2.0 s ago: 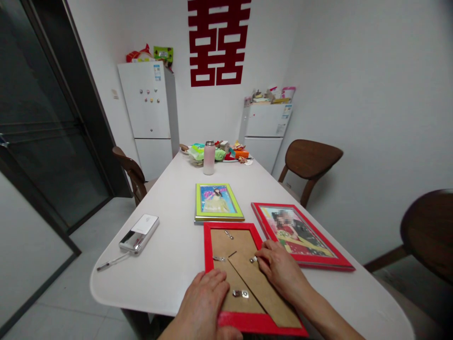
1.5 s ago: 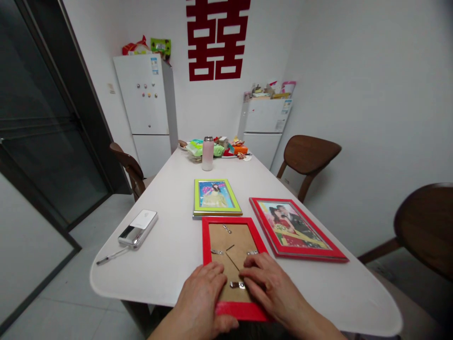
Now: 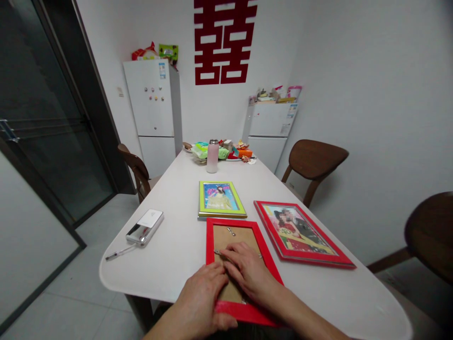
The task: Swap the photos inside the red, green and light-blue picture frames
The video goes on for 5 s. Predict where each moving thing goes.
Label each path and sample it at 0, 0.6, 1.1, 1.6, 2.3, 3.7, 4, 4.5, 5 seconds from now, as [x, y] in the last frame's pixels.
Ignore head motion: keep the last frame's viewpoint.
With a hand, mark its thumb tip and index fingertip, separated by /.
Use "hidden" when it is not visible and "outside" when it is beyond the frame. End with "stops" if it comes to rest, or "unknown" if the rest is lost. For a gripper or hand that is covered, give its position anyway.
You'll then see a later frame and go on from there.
red picture frame: [239, 263] [239, 265] [241, 265] [241, 264] [282, 233] [297, 224] stops
green picture frame: [219, 197] [219, 197] [219, 197] [219, 197] [219, 197] [220, 200] [228, 214] [229, 246] [233, 265]
brown backing board with stand: hidden hidden hidden hidden hidden hidden hidden [239, 244] [234, 265]
photo of woman in yellow dress with cream back: [219, 197] [219, 197] [219, 197] [219, 197] [219, 197] [220, 200] [228, 214] hidden hidden
left hand: [235, 334]/[234, 279] [237, 334]/[231, 279] [234, 331]/[230, 281] [242, 331]/[242, 295] [307, 298]/[267, 241] [227, 219]/[225, 211] [235, 245]/[237, 227] [230, 238]/[221, 217] [203, 267]/[197, 237]
right hand: [227, 262]/[218, 256] [220, 247]/[219, 252] [233, 226]/[233, 230] [258, 229]/[254, 230] [285, 246]/[272, 235] [250, 219]/[251, 210] [259, 221]/[259, 211] [248, 301]/[236, 271] [208, 307]/[198, 298]

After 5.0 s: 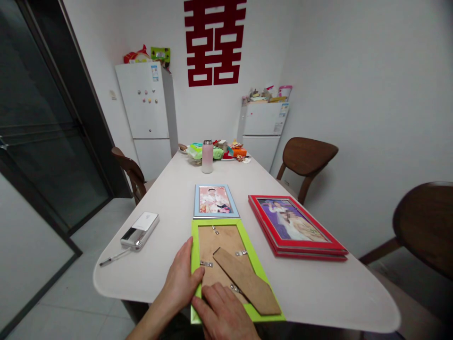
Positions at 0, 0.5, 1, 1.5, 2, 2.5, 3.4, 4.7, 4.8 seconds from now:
left hand: [199, 267]/[192, 238] [200, 265]/[195, 238] [201, 265]/[196, 237] [199, 265]/[195, 239] [198, 265]/[196, 239] [197, 269]/[199, 244] [220, 297]/[238, 281] [202, 263]/[202, 240] [202, 259]/[200, 237]
right hand: [203, 307]/[194, 299] [246, 257]/[238, 249] [245, 247]/[238, 246] [213, 256]/[211, 258] [208, 252]/[206, 254] [211, 252]/[209, 247] [246, 283]/[231, 257] [236, 259]/[230, 248] [229, 245]/[225, 240]

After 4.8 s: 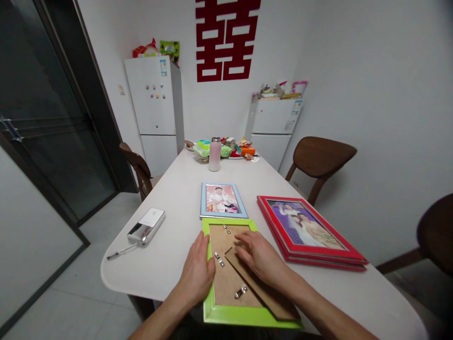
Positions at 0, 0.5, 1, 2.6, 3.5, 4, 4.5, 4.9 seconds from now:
brown backing board with stand: [240, 263] [239, 263] [238, 263] hidden [177, 258] [165, 243] stops
photo of woman in yellow dress with cream back: hidden hidden hidden [228, 263] [243, 264] [245, 266] [243, 255] [199, 257]
right hand: [238, 246]/[233, 241] [226, 230]/[221, 230] [244, 276]/[240, 253] [244, 279]/[246, 272] [249, 275]/[244, 271] [275, 263]/[270, 240] [266, 251]/[271, 226] [271, 258]/[270, 241]

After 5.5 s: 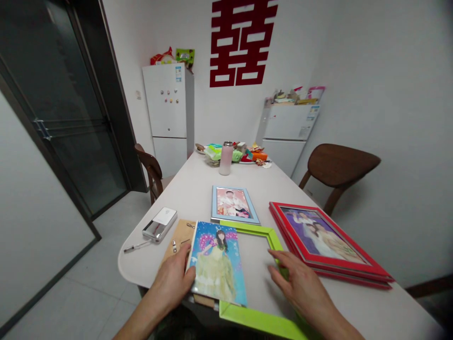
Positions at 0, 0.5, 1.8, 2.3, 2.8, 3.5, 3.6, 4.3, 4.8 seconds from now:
brown backing board with stand: [183, 241] [183, 241] [183, 241] [183, 241] [183, 241] [188, 256] [189, 255] [214, 252] [255, 266]
photo of woman in yellow dress with cream back: [217, 261] [216, 261] [240, 243] [268, 267] [259, 264] [257, 270] [257, 270] [257, 270] hidden
left hand: [191, 266]/[197, 244] [191, 267]/[198, 250] [232, 252]/[235, 239] [239, 294]/[235, 259] [246, 315]/[247, 281] [169, 298]/[174, 258] [169, 299]/[173, 260] [201, 289]/[201, 257] [246, 310]/[240, 274]
right hand: [271, 266]/[267, 252] [238, 258]/[230, 252] [253, 245]/[244, 241] [277, 249]/[267, 239] [269, 248]/[263, 245] [211, 277]/[210, 256] [194, 288]/[196, 260] [232, 284]/[224, 253] [277, 296]/[265, 273]

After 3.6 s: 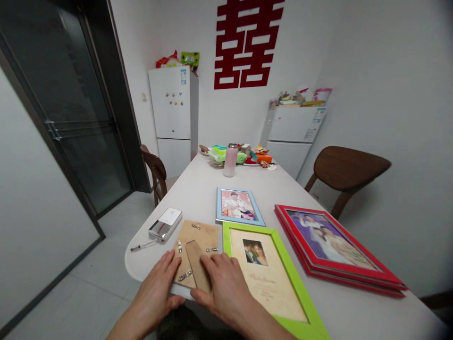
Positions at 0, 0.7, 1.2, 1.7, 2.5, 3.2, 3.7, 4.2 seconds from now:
brown backing board with stand: [195, 255] [222, 252] [261, 268] stops
left hand: [174, 298]/[179, 260] [207, 290]/[208, 257] [252, 312]/[246, 276] [259, 316]/[252, 281] outside/[254, 299] [254, 334]/[250, 299] stops
right hand: [200, 288]/[202, 260] [239, 285]/[230, 254] [285, 299]/[271, 276] [285, 299]/[273, 277] [281, 265]/[278, 266] [278, 312]/[260, 302] [269, 294]/[254, 285] [242, 267]/[240, 271]

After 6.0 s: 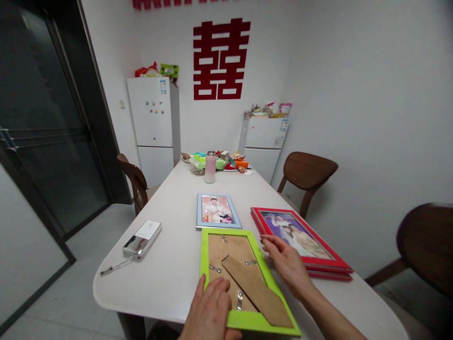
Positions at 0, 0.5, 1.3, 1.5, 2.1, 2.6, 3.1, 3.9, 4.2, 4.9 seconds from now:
green picture frame: [239, 274] [265, 247] [293, 228] [293, 230] [297, 233] stops
brown backing board with stand: [238, 273] [265, 246] hidden hidden hidden hidden hidden hidden hidden hidden
light-blue picture frame: [217, 211] [217, 211] [217, 211] [217, 211] [218, 232] [222, 264] [218, 243] [224, 259] [224, 258] [226, 262]
left hand: [235, 339]/[236, 306] [281, 309]/[254, 263] [292, 254]/[287, 235] [267, 240]/[258, 225] [219, 262]/[219, 254] [229, 328]/[241, 304] [205, 259]/[196, 236] [203, 305]/[206, 278] [212, 308]/[216, 289] [211, 312]/[213, 294]
right hand: [263, 239]/[258, 237] [263, 258]/[243, 249] [313, 223]/[311, 220] [317, 218]/[312, 216] [261, 262]/[251, 247] [260, 273]/[254, 256] [231, 271]/[226, 251] [232, 287]/[221, 279] [222, 285]/[216, 285] [242, 251]/[238, 252]

